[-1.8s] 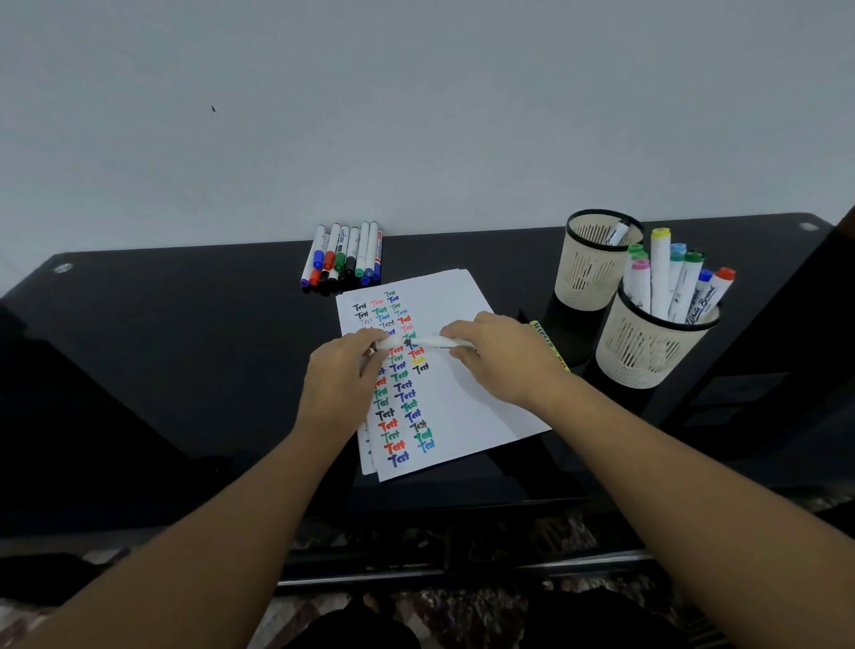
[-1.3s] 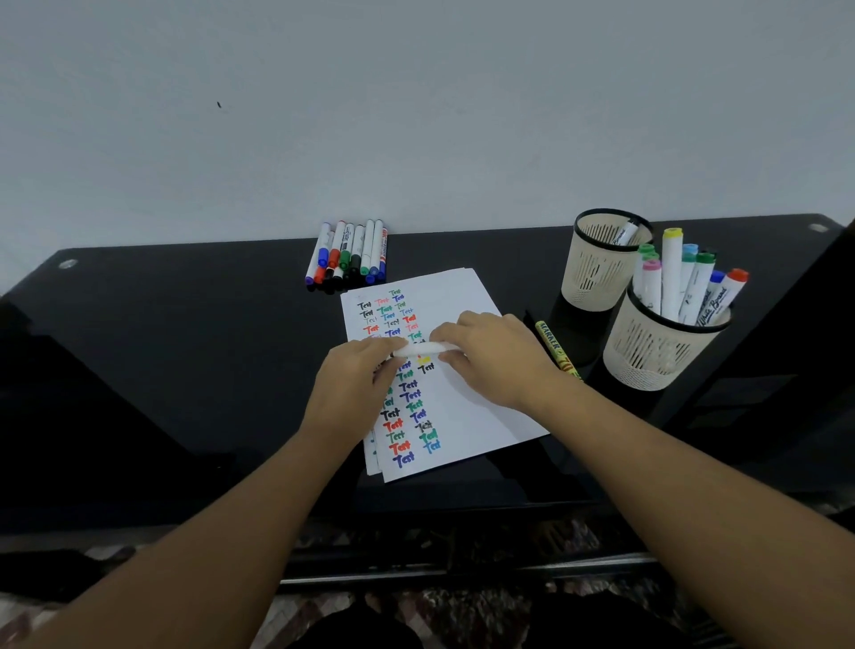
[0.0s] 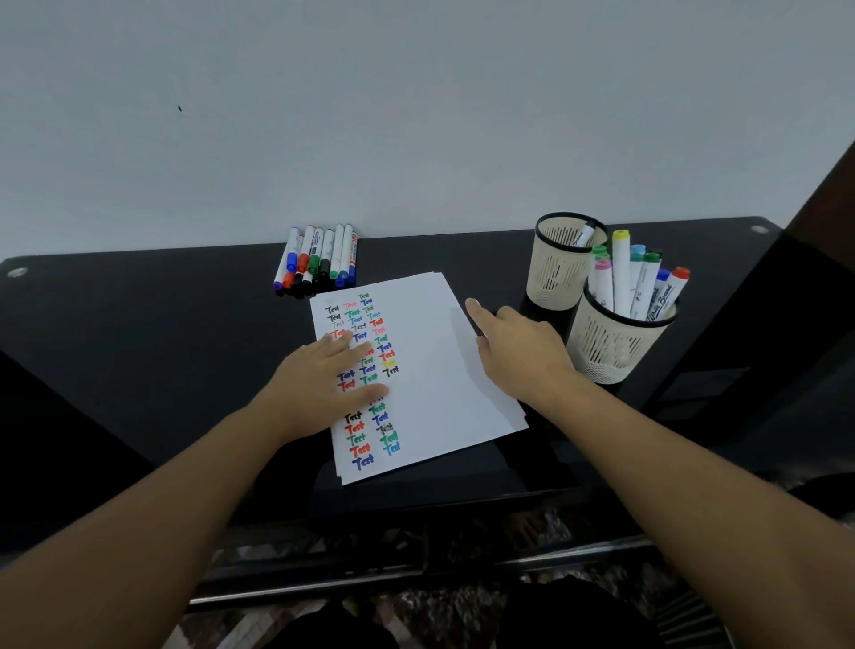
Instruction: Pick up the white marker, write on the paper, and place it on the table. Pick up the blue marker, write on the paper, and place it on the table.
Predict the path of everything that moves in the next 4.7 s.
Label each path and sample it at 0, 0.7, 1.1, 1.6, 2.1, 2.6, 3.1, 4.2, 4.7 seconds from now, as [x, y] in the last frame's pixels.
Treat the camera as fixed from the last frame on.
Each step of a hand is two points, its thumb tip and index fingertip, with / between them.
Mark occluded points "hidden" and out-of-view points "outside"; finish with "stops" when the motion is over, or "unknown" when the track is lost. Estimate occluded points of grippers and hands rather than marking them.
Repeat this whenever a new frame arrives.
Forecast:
white marker with blue end: [346, 250] [346, 250] [346, 250] [346, 250] [349, 236] [343, 256] [336, 280] [367, 356] [403, 350]
left hand: [384, 386]/[367, 339] [366, 382]/[338, 342] [366, 378]/[338, 340] [364, 374]/[339, 338] [363, 371]/[339, 337] [363, 372]/[339, 338] [361, 369]/[339, 337] [339, 365]/[342, 348] [346, 366]/[343, 324]
right hand: [483, 331]/[476, 292] [463, 327]/[456, 305] [386, 280]/[355, 264] [359, 272]/[336, 262] [356, 276]/[333, 267] [351, 275]/[339, 268] [338, 282]/[327, 268] [353, 356]/[355, 341] [415, 345]/[394, 321]

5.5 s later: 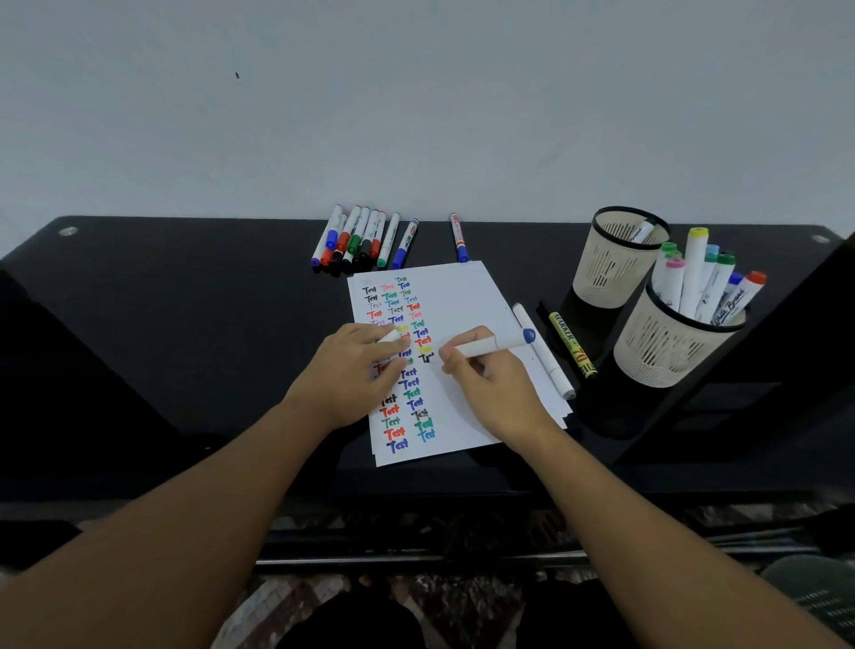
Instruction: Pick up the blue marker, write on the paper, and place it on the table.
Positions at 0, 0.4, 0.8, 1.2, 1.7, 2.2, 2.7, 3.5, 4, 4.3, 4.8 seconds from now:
white marker with blue end: [485, 347] [479, 346] [482, 346] [488, 344] [485, 346] [489, 345] [490, 344] [488, 359] [477, 353] [457, 334] [441, 343]
left hand: [401, 359]/[406, 336] [401, 359]/[405, 336] [401, 358]/[405, 335] [400, 359]/[404, 336] [401, 359]/[405, 336] [400, 359]/[404, 336] [400, 359]/[404, 335] [396, 342]/[391, 327] [390, 344]/[395, 325] [392, 342]/[399, 323] [400, 352]/[411, 331]
right hand: [445, 345]/[446, 354] [442, 351]/[441, 357] [446, 348]/[443, 356] [450, 347]/[447, 355] [449, 348]/[447, 357] [452, 348]/[452, 357] [454, 346]/[455, 357] [469, 359]/[456, 325] [462, 327]/[477, 288] [465, 337]/[455, 325] [443, 339]/[429, 326]

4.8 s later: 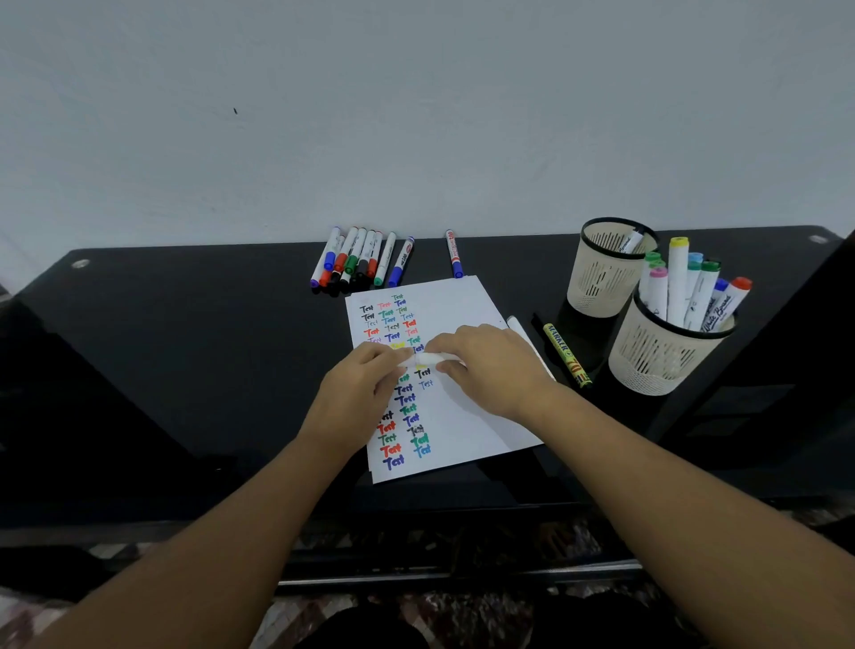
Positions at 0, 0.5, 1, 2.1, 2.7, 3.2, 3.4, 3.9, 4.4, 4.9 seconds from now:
white marker with blue end: [436, 359] [426, 334] [482, 318] [512, 324] hidden hidden hidden hidden [546, 359] [546, 359]
blue marker with red label: [454, 254] [454, 254] [454, 254] [454, 254] [454, 254] [454, 254] [451, 254] [440, 265] [415, 363] [404, 372]
left hand: [395, 368]/[406, 348] [403, 358]/[374, 297] [409, 367]/[393, 339] [408, 367]/[394, 344] [416, 372]/[390, 310] [410, 369]/[389, 318] [409, 368]/[390, 318] [412, 367]/[389, 316] [396, 386]/[383, 337] [391, 385]/[389, 358]
right hand: [437, 354]/[424, 342] [440, 348]/[418, 300] [483, 336]/[469, 302] [523, 346]/[515, 327] [503, 318]/[498, 298] [451, 274]/[444, 268] [451, 270]/[451, 265] [445, 267]/[446, 259] [414, 359]/[408, 348] [404, 372]/[399, 361]

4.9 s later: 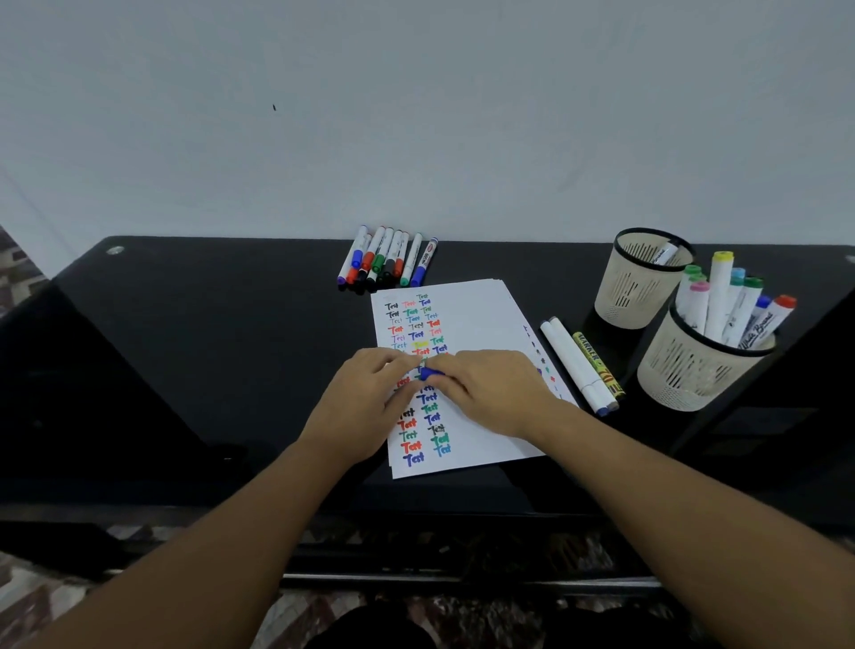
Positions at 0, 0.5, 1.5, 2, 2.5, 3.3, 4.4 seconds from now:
blue marker with red label: [432, 373] [427, 376] [516, 350] [507, 371] [499, 374] [503, 371] [506, 372]
left hand: [418, 385]/[416, 358] [416, 386]/[418, 363] [434, 398]/[436, 365] [445, 420]/[433, 366] stops
right hand: [431, 373]/[426, 362] [429, 376]/[436, 372] [478, 353]/[465, 352] [466, 376]/[463, 385] [462, 380]/[460, 389] [468, 377]/[466, 385] [471, 377]/[473, 387]

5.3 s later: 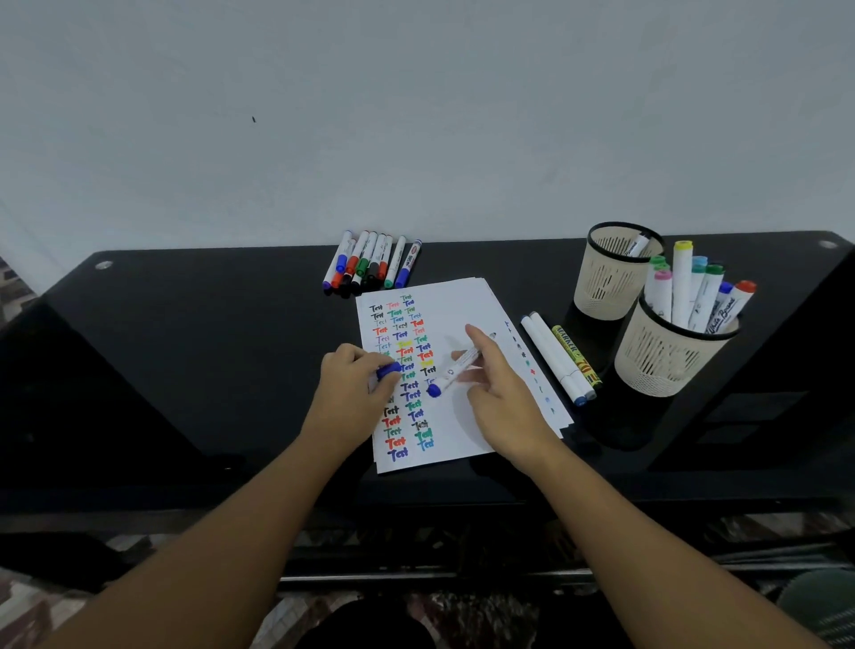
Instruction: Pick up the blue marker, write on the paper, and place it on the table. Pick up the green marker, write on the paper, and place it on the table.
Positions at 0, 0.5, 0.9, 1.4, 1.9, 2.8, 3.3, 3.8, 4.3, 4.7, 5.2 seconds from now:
blue marker with red label: [458, 368] [466, 347] [455, 357] [440, 367] [468, 350] [512, 323] [540, 358] stops
blue marker with black lettering: [407, 264] [407, 264] [407, 264] [407, 264] [407, 264] [407, 264] [407, 264] [407, 264] [405, 261] [396, 257] [408, 344]
left hand: [399, 371]/[390, 354] [387, 369]/[385, 346] [392, 372]/[393, 347] [399, 378]/[400, 356] [412, 375]/[390, 331] [415, 380]/[395, 351] [413, 382]/[394, 351] [401, 370]/[381, 331] stops
right hand: [475, 383]/[460, 329] [462, 353]/[471, 320] [451, 358]/[440, 349] [434, 367]/[425, 346] [460, 350]/[429, 309] [516, 340]/[508, 317] [517, 337]/[515, 320] [444, 296]/[422, 276] [419, 276]/[399, 270] [411, 262]/[397, 244] [415, 344]/[410, 333]

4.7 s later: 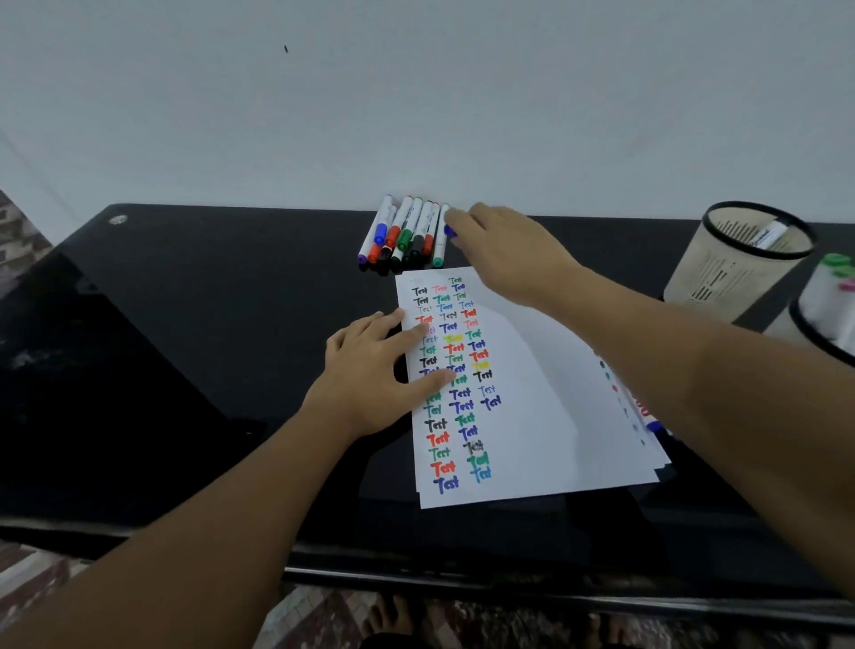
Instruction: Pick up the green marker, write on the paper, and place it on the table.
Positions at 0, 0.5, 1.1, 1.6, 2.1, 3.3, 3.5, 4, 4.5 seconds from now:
blue marker with black lettering: [452, 231] [463, 344] [455, 357] [533, 378] [581, 394] [569, 406] stops
left hand: [448, 371]/[426, 319] [447, 371]/[422, 316] [431, 366]/[431, 344] [437, 371]/[436, 316] [469, 411]/[472, 358] [461, 399]/[469, 356] stops
right hand: [468, 239]/[452, 215] [469, 343]/[462, 327] [453, 359]/[460, 347] [543, 361]/[509, 335] [525, 384]/[515, 395] [520, 402]/[517, 423] [518, 402]/[517, 418] [524, 398]/[523, 420] [528, 398]/[524, 420]

